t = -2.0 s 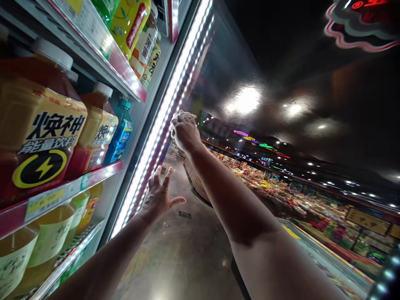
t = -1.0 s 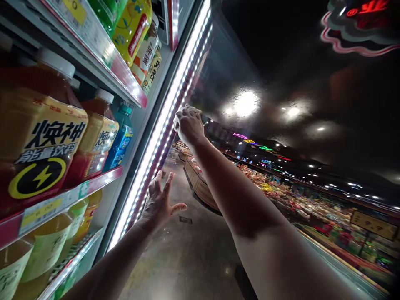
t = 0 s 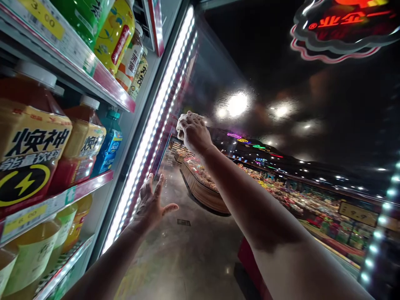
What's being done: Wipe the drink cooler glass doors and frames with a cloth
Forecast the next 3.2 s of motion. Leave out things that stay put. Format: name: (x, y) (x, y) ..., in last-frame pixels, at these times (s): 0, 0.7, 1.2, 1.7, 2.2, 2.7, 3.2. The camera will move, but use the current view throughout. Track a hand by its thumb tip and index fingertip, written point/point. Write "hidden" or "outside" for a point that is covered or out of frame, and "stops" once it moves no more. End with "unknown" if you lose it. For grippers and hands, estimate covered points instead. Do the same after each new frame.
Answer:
crumpled off-white cloth: (188, 124) (200, 131) (200, 138) (227, 139) (237, 143) (253, 153) (277, 154)
left hand: (176, 201)/(163, 176) (175, 201)/(160, 175) (174, 201)/(160, 175) (173, 200)/(159, 175) (172, 199)/(159, 176) (173, 200)/(153, 173) (175, 206)/(163, 179)
right hand: (178, 131)/(174, 125) (192, 141)/(184, 134) (199, 147)/(190, 138) (222, 146)/(210, 138) (238, 154)/(225, 142) (254, 161)/(241, 147) (277, 167)/(261, 150)

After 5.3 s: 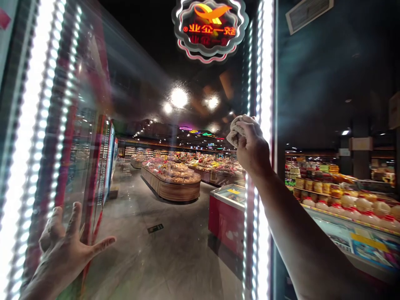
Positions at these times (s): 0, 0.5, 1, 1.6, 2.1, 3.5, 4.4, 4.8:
crumpled off-white cloth: (240, 130) (217, 131) (210, 130) (191, 128) (195, 126) (164, 120) (135, 122) (131, 118)
left hand: (112, 228)/(74, 201) (113, 229)/(76, 204) (113, 228)/(78, 203) (113, 229)/(78, 203) (114, 229)/(79, 203) (115, 230)/(83, 203) stops
right hand: (240, 137)/(228, 124) (223, 135)/(212, 125) (210, 134)/(199, 123) (197, 133)/(185, 123) (195, 131)/(183, 120) (161, 124)/(149, 116) (136, 127)/(123, 117) (128, 126)/(115, 115)

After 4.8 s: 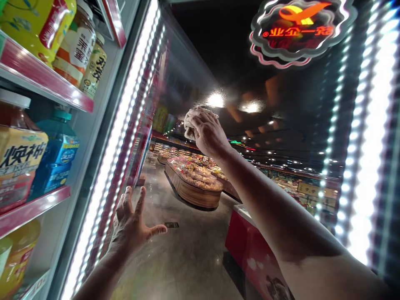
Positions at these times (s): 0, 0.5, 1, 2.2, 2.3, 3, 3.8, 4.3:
crumpled off-white cloth: (195, 120) (189, 114) (174, 116) (163, 105) (157, 106) (145, 101) (146, 95) (154, 93)
right hand: (192, 127)/(182, 116) (186, 121)/(177, 113) (175, 120)/(166, 114) (158, 112)/(152, 109) (154, 112)/(148, 109) (140, 107)/(136, 103) (142, 99)/(138, 94) (147, 98)/(145, 95)

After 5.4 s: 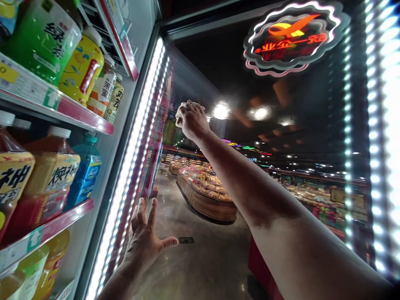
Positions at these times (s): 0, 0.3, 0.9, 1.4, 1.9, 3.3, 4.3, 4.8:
crumpled off-white cloth: (186, 113) (193, 113) (205, 114) (215, 116) (227, 119) (254, 129) (293, 137) (305, 135)
left hand: (174, 234)/(153, 199) (172, 233)/(153, 200) (172, 232)/(152, 200) (172, 231)/(152, 199) (172, 230)/(151, 199) (172, 229)/(151, 198) (175, 222)/(154, 194) (175, 221)/(155, 194)
right hand: (182, 118)/(176, 114) (190, 119)/(183, 114) (200, 121)/(194, 118) unknown

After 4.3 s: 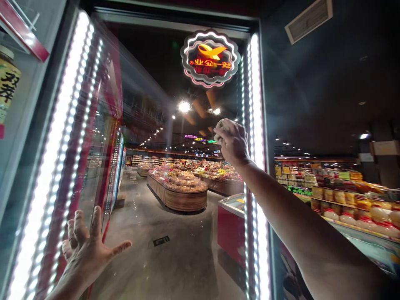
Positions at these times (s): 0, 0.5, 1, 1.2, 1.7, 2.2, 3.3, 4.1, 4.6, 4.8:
crumpled off-white cloth: (225, 131) (232, 129) (231, 124) (231, 122) (220, 116) (203, 118) (176, 112) (171, 105) (159, 102) (150, 104)

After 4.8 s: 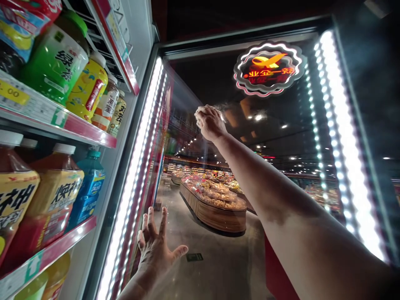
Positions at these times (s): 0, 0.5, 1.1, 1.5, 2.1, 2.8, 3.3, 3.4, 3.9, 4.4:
crumpled off-white cloth: (204, 116) (197, 109) (192, 109) (188, 112) (170, 116) (163, 117) (187, 103) (188, 105) (206, 103) (223, 106)
left hand: (181, 239)/(162, 207) (181, 242)/(162, 210) (165, 194)/(151, 166) (172, 162)/(161, 141) stops
right hand: (199, 120)/(194, 115) (190, 115)/(186, 107) (187, 114)/(185, 109) (182, 118)/(180, 111) (166, 119)/(163, 116) (161, 118)/(157, 115) (182, 110)/(179, 106) (185, 110)/(181, 104) (200, 109)/(196, 102) (220, 110)/(216, 101)

